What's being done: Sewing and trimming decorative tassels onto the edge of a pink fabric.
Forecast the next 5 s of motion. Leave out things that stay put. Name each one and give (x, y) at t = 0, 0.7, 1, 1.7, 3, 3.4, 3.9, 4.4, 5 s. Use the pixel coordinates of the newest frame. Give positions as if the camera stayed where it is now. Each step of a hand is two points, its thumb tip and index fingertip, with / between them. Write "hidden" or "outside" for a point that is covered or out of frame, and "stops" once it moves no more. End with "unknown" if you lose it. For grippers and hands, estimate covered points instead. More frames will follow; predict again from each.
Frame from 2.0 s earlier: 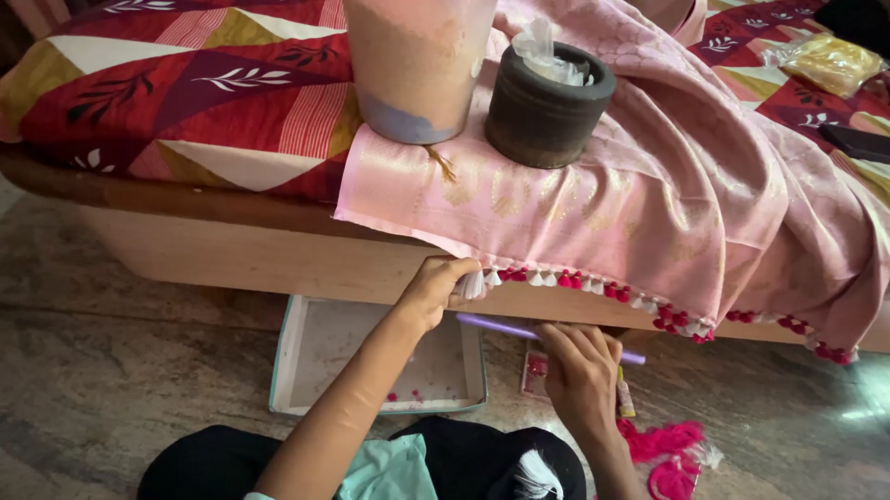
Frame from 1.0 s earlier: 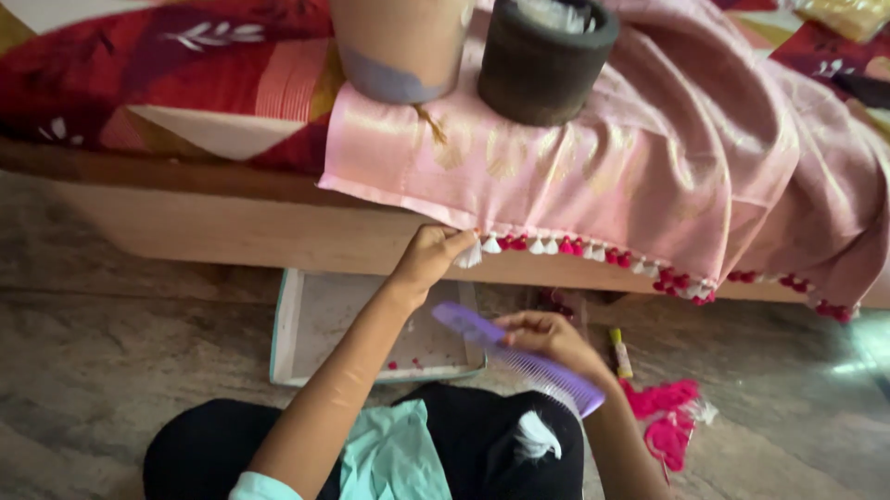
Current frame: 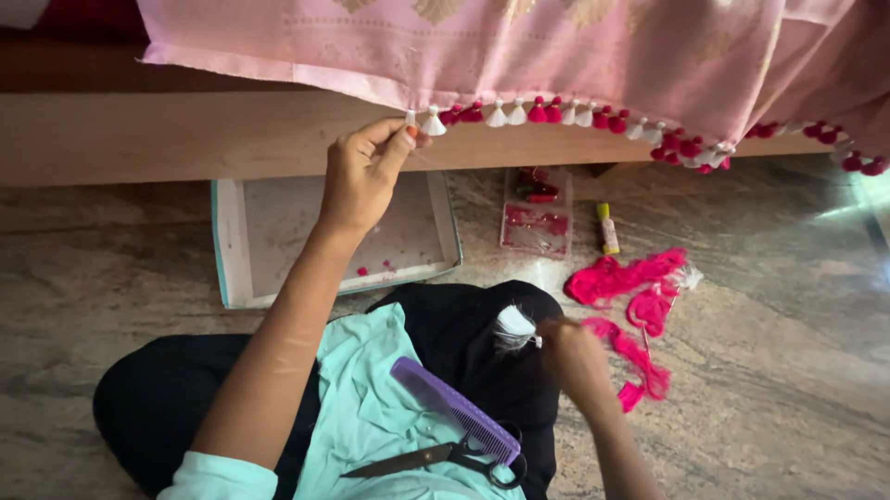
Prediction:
white thread bundle: (516, 328) (509, 323) (515, 323) (459, 186) hidden hidden hidden hidden hidden
white tassel: (412, 126) (403, 121) (402, 121) (422, 146) (430, 169) (435, 166) (433, 174) (432, 149) (462, 163)
left hand: (410, 131)/(419, 133) (405, 124)/(423, 123) (403, 123)/(421, 127) (417, 138)/(431, 131) (429, 163)/(446, 168) (429, 166)/(446, 168) (428, 166)/(441, 165) (433, 166)/(439, 166) (448, 177)/(460, 162)
right hand: (547, 345)/(537, 338) (533, 341)/(532, 340) (532, 334)/(530, 329) (459, 187)/(459, 181) (450, 170)/(458, 162) (452, 170)/(454, 169) (449, 187)/(452, 176) (453, 114)/(443, 103) (503, 76)/(497, 81)

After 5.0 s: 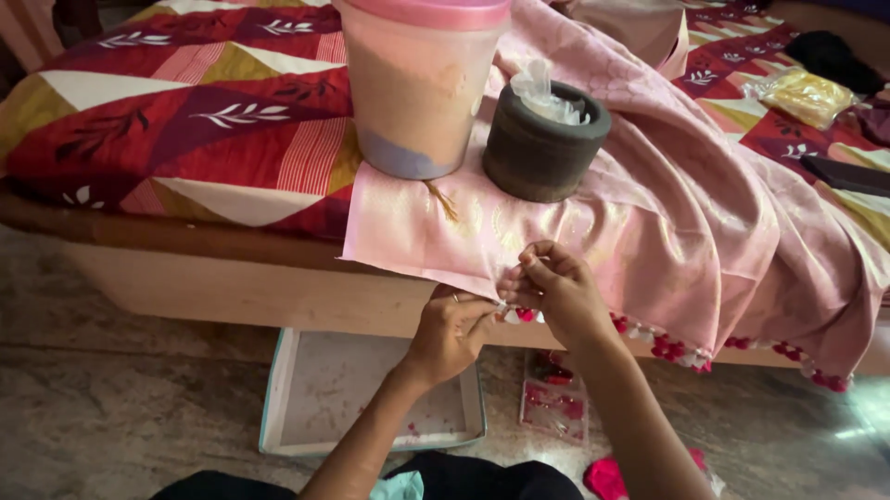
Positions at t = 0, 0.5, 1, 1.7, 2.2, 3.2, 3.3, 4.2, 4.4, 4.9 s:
white tassel: (501, 308) (504, 310) (508, 307) (497, 313) (486, 316) (470, 309) (466, 308) (473, 315) (480, 305) (480, 307)
left hand: (491, 317)/(500, 307) (489, 314)/(500, 308) (491, 313)/(501, 302) (484, 317)/(493, 311) (476, 315)/(480, 311) (469, 315)/(480, 313) (466, 314)/(478, 310) (468, 314)/(474, 298) (461, 322)/(467, 292) (482, 295)/(486, 307)
right hand: (530, 253)/(526, 256) (524, 277)/(517, 269) (533, 260)/(526, 259) (542, 294)/(538, 292) (513, 327)/(509, 321) unknown

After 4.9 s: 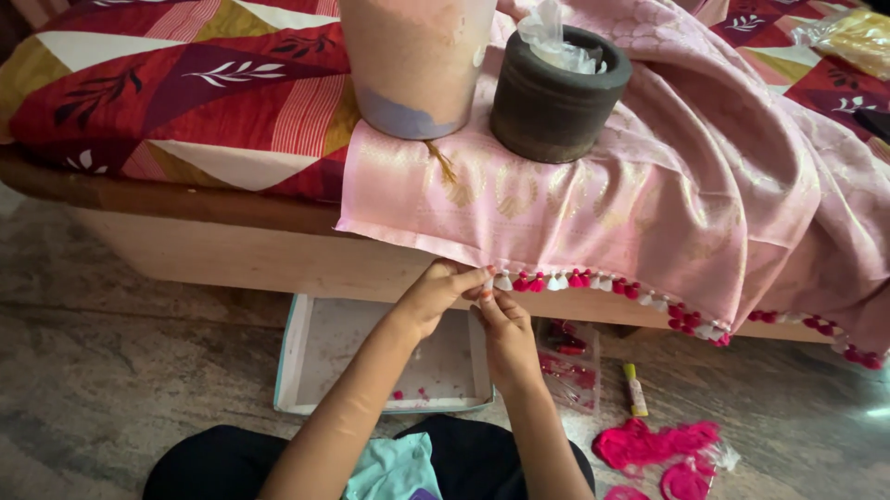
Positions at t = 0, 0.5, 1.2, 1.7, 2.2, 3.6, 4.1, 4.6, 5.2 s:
purple comb: (421, 494) (421, 494) (421, 494) (421, 494) (458, 476) (607, 345) (528, 445) (499, 442) (499, 442)
left hand: (490, 271)/(493, 283) (488, 289)/(485, 279) (490, 271)/(495, 284) (487, 271)/(491, 281) (487, 272)/(495, 276) (491, 274)/(500, 272) (489, 273)/(499, 285) (491, 292)/(499, 298) (489, 288)/(500, 281)
right hand: (487, 293)/(472, 292) (487, 272)/(492, 258) (489, 296)/(475, 293) (455, 419)/(460, 397) outside/(487, 467) (552, 305)/(538, 301) (494, 421)/(488, 411) (516, 351)/(511, 329) (498, 295)/(481, 293)

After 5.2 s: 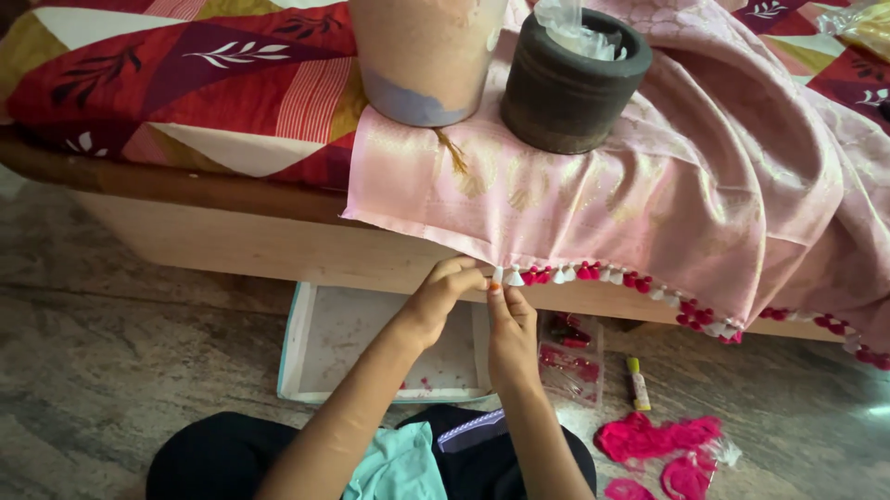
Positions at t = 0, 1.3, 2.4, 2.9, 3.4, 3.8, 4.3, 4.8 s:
gold thread strand: hidden hidden hidden hidden (462, 167) (464, 174) (469, 220) (487, 271)
right hand: (496, 286)/(480, 285) (547, 295)/(541, 287) (481, 182)/(481, 184) (499, 170)/(486, 176) (480, 168)/(469, 176) (481, 169)/(473, 178) (483, 251)/(477, 256) (497, 268)/(496, 262)

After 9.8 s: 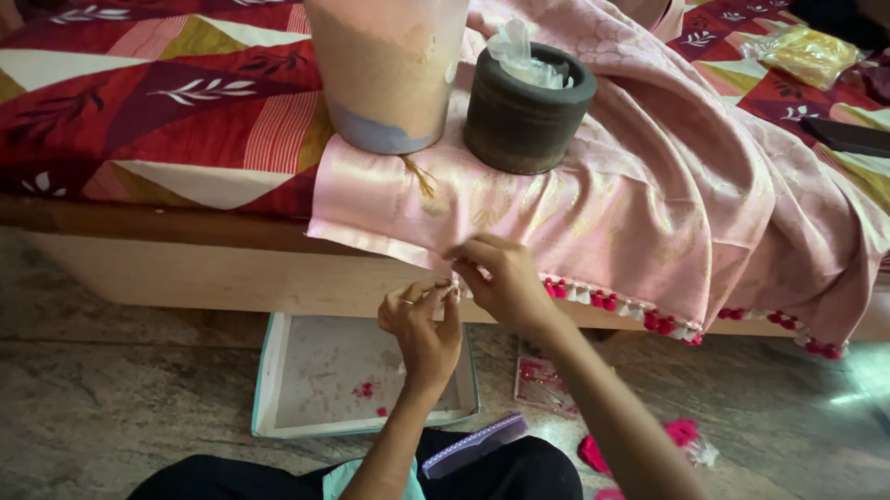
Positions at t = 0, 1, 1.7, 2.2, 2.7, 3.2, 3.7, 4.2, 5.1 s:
right hand: (454, 269)/(448, 259) (458, 300)/(453, 288) (429, 268)/(433, 266) (470, 294)/(462, 283) (488, 310)/(484, 300) (430, 264)/(435, 262) (461, 301)/(457, 284) (477, 301)/(467, 291) (481, 289)/(474, 289)

